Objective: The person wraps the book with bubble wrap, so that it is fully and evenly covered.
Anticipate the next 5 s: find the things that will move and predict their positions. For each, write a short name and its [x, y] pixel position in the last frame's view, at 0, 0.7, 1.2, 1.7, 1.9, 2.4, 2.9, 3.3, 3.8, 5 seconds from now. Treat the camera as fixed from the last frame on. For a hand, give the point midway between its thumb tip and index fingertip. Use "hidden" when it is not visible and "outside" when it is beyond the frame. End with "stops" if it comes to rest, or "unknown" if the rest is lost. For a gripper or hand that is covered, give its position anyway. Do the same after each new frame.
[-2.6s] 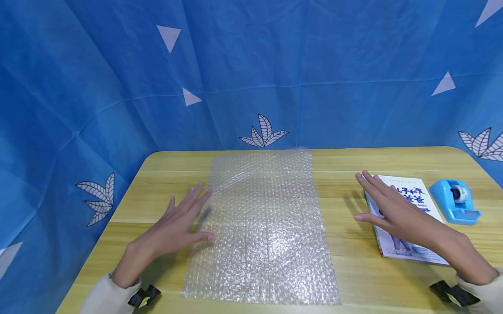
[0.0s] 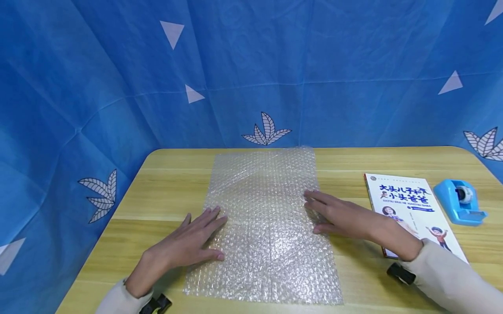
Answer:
right hand: [308, 215] [306, 220] [309, 226] [311, 216] [312, 216] [313, 223] [312, 225] [312, 230] [314, 237] [318, 246]

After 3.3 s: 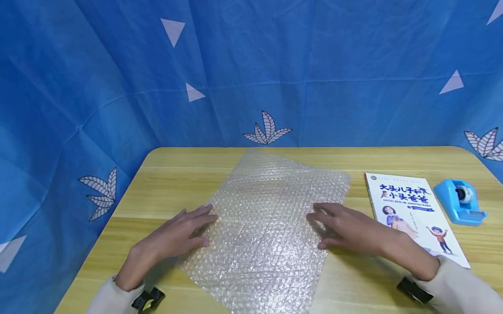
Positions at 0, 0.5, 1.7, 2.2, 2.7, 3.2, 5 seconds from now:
left hand: [215, 229] [210, 221] [212, 211] [221, 211] [245, 212] [271, 211] [387, 234]
right hand: [313, 229] [314, 236] [318, 245] [324, 241] [345, 236] [386, 235] [449, 226]

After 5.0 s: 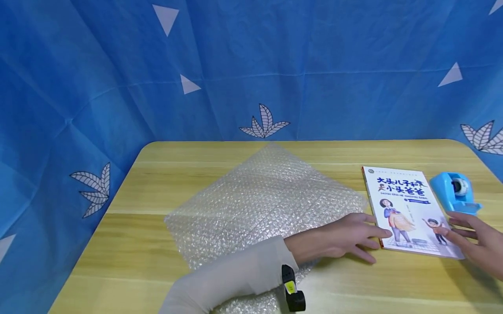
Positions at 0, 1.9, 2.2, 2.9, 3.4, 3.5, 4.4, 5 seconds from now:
white illustrated children's book: [409, 209] [405, 210] [411, 213] [391, 206] [361, 207] [355, 207] [304, 210] [276, 212]
left hand: [385, 227] [391, 221] [393, 221] [353, 206] [324, 201] [319, 199] [273, 202] [247, 207]
right hand: [445, 219] [434, 221] unknown

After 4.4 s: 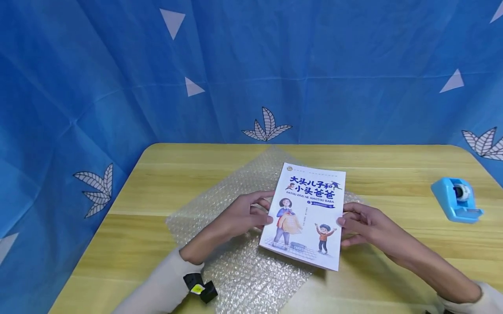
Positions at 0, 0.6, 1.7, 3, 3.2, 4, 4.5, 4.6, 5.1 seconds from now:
clear bubble wrap sheet: [264, 223] [264, 223] [264, 223] [262, 220] [263, 220] [283, 221] [302, 224] [305, 224] [317, 223]
white illustrated children's book: [307, 213] [278, 215] [259, 216] [258, 218] [259, 218] [279, 220] [297, 221] [301, 221] [310, 220]
left hand: [276, 205] [249, 209] [232, 213] [233, 216] [235, 217] [254, 218] [272, 218] [275, 218] unknown
right hand: [334, 214] [305, 221] [287, 220] [291, 212] [290, 212] [308, 215] [325, 217] [329, 217] [340, 215]

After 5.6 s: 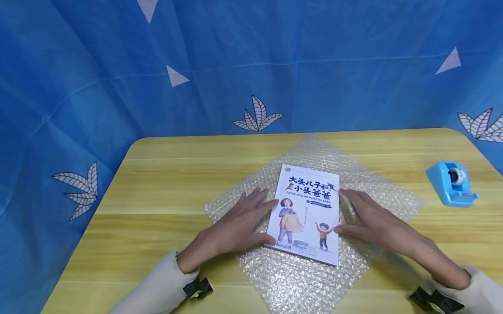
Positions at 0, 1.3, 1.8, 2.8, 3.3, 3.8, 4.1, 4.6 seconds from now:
left hand: [279, 222] [296, 281] [301, 250] [291, 224] [290, 220] [301, 216] [299, 222] [297, 215]

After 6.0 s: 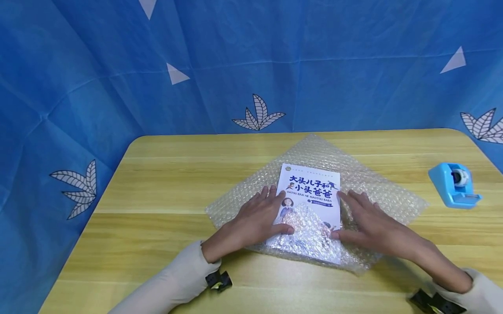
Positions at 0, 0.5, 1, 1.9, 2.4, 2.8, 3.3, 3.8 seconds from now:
right hand: [334, 209] [339, 194] [338, 180] [329, 157] [328, 152] [328, 149] stops

